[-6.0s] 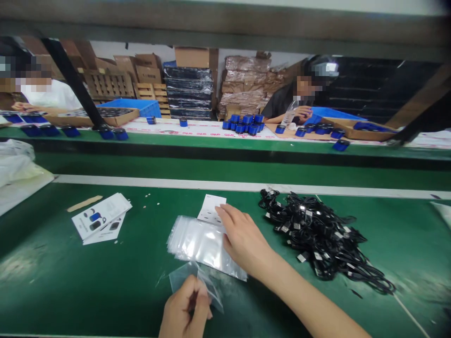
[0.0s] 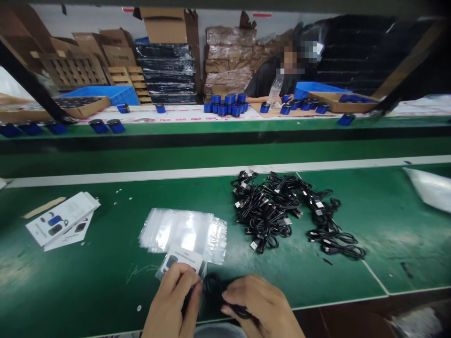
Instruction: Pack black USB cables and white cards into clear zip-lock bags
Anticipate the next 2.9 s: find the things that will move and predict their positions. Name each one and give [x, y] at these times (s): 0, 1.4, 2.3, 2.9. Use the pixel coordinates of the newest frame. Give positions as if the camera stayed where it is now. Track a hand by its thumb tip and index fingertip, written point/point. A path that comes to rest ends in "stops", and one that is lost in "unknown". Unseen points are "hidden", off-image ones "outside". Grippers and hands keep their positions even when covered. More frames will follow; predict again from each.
clear zip-lock bag: [183, 273] [186, 270] [189, 275] [196, 280]
coiled black USB cable: [222, 296] [218, 303] [212, 290] [204, 282]
left hand: [196, 284]/[202, 288] [193, 288]/[198, 289] [196, 291]/[203, 294] [199, 296]/[209, 306]
right hand: [226, 300]/[220, 300] [231, 316]/[216, 304] [225, 290]/[220, 281] [225, 281]/[218, 283]

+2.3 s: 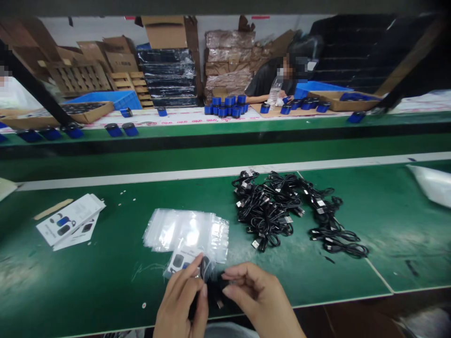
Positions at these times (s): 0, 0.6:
coiled black USB cable: [215, 287] [207, 279]
left hand: [199, 288]/[206, 291] [202, 293]/[212, 302]
right hand: [228, 287]/[222, 278] [227, 278]/[220, 280]

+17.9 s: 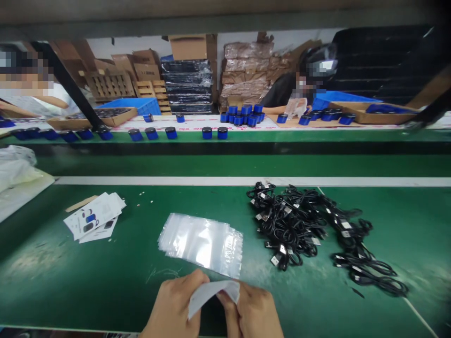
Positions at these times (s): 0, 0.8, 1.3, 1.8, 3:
stack of white printed cards: [214, 294] [222, 202] [214, 204] stops
left hand: [196, 290]/[205, 304] [196, 247]/[198, 232] [206, 279]/[213, 229] [205, 276]/[211, 235] [203, 283]/[219, 268]
right hand: [227, 289]/[222, 300] [225, 201]/[224, 187] [218, 205]/[222, 189] [230, 231]/[222, 207] [217, 274]/[220, 291]

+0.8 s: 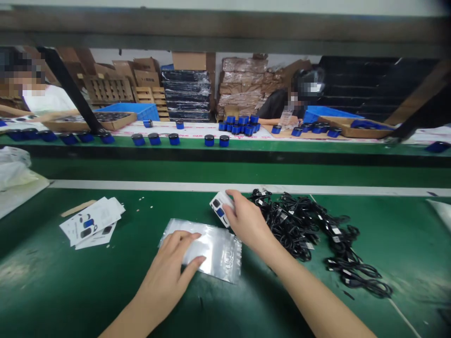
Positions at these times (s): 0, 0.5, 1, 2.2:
stack of white printed cards: [223, 208] [214, 210] stops
left hand: [199, 252]/[200, 237] [207, 285]/[214, 234] [205, 282]/[212, 240] [205, 289]/[220, 273]
right hand: [226, 207]/[225, 194] [219, 211]/[223, 195] [231, 236]/[223, 213] [219, 279]/[222, 297]

